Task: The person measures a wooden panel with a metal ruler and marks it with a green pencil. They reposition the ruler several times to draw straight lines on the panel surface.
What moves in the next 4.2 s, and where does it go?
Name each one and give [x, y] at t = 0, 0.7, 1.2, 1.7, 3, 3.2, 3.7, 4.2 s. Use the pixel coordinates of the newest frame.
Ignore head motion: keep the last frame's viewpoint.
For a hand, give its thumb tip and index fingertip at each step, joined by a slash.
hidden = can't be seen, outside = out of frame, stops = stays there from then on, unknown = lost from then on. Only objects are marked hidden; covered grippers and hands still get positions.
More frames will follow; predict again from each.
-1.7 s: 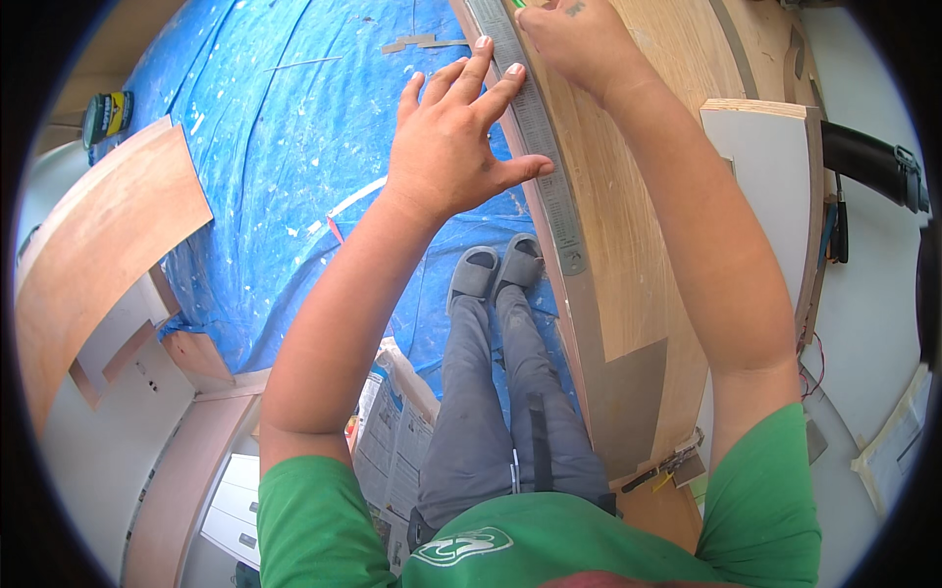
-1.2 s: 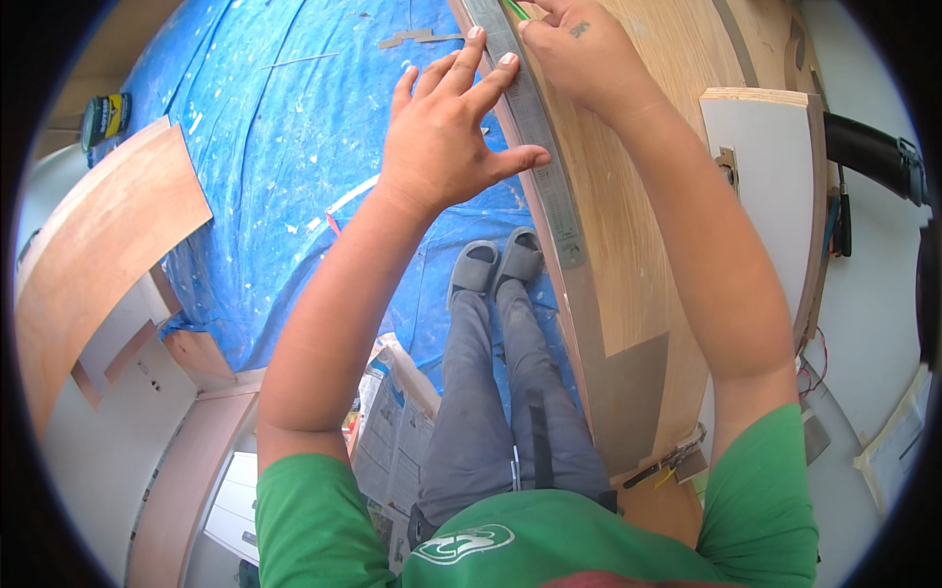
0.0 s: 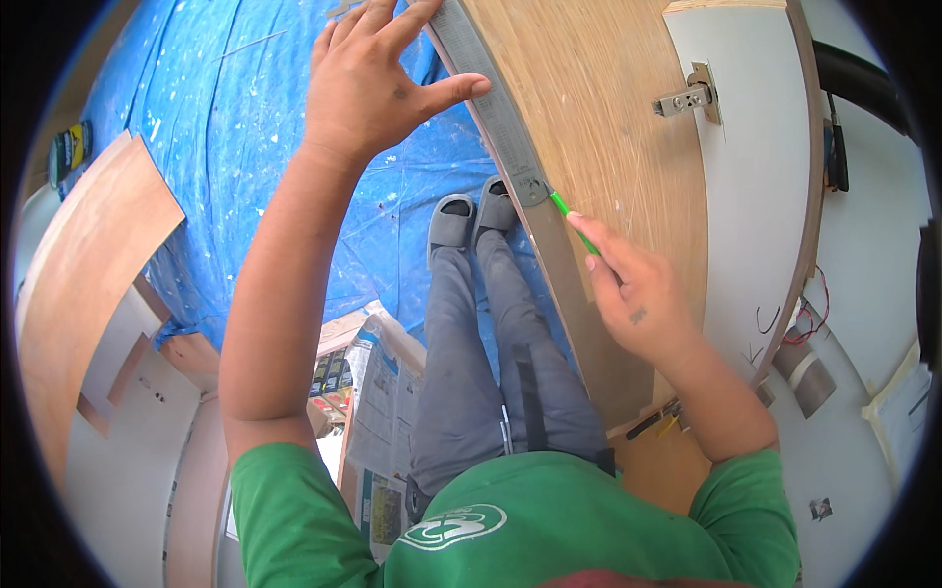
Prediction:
metal ruler: [477, 71] [471, 64] [434, 59] [409, 1] outside stops
green pencil: [575, 225] [606, 225] [622, 227] [620, 193] [571, 46] [521, 58] [520, 58] [536, 57]
left hand: [477, 90]/outside [479, 57]/[414, 54] [434, 41]/[414, 75] [403, 1]/[400, 33] outside/[411, 13] outside/[405, 13] outside/[411, 7] outside
right hand: [599, 263]/[577, 216] [617, 269]/[609, 220] [628, 270]/[627, 225] [623, 246]/[622, 197] [522, 71]/[542, 64] [480, 94]/[522, 83] [480, 98]/[519, 82] [501, 93]/[530, 83]

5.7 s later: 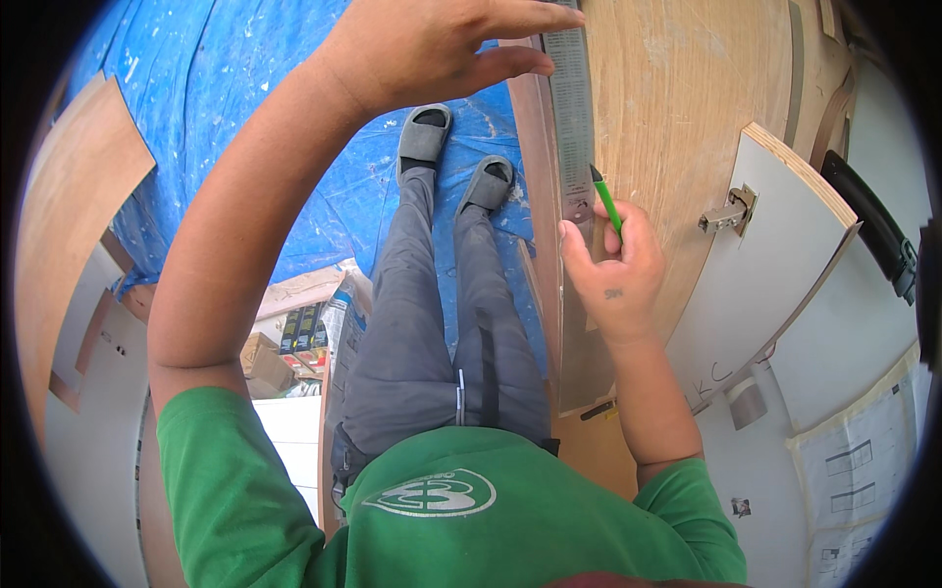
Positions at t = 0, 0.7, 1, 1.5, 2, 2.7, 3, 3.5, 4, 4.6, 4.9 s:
metal ruler: [570, 73] [571, 74] [571, 72] [555, 29] [554, 24] [545, 32] [554, 15] [553, 15] [536, 32] [552, 34] [552, 33]
green pencil: [608, 204] [602, 209] [601, 207] [594, 214] [594, 212] [589, 210] [587, 208] [590, 208] [585, 207] [620, 182] [611, 153]
left hand: [536, 66]/[578, 22] [531, 74]/[573, 20] [531, 70]/[572, 16] [528, 76]/[567, 25] [531, 75]/[567, 23] [519, 42]/outside outside outside outside [480, 116]/[533, 87] [487, 114]/[534, 88]
right hand: [564, 229]/[595, 211] [559, 226]/[596, 217] [558, 223]/[593, 215] [557, 226]/[590, 224] [557, 227]/[590, 223] [555, 227]/[588, 222] [556, 226]/[589, 219] [556, 225]/[590, 219] [554, 228]/[590, 219] [611, 215]/[622, 199] [616, 203]/[622, 180]

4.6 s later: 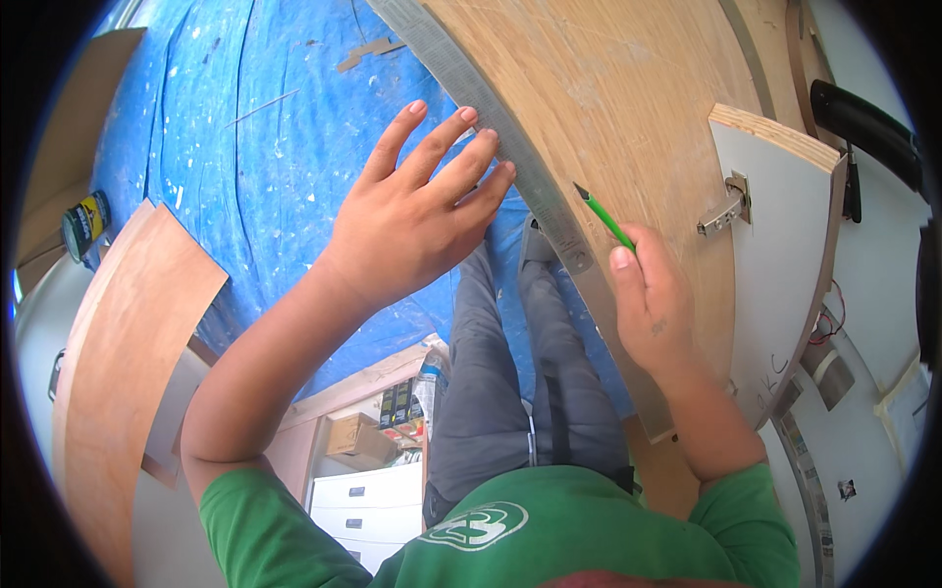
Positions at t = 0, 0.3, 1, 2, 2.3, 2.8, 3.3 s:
green pencil: [609, 222] [588, 201] [545, 150] [486, 64] [466, 33] [605, 257] [652, 314]
left hand: [471, 211]/[499, 175] [474, 209]/[499, 176] [477, 212]/[498, 180] [475, 219]/[502, 180] [477, 214]/[503, 176] [471, 209]/[503, 175] [472, 128]/[432, 120]
right hand: [608, 255]/[617, 236] [606, 245]/[607, 221] [571, 195]/[581, 196] [517, 106]/[527, 111] [502, 84]/[511, 80] [628, 301]/[633, 297] [662, 348]/[661, 338]

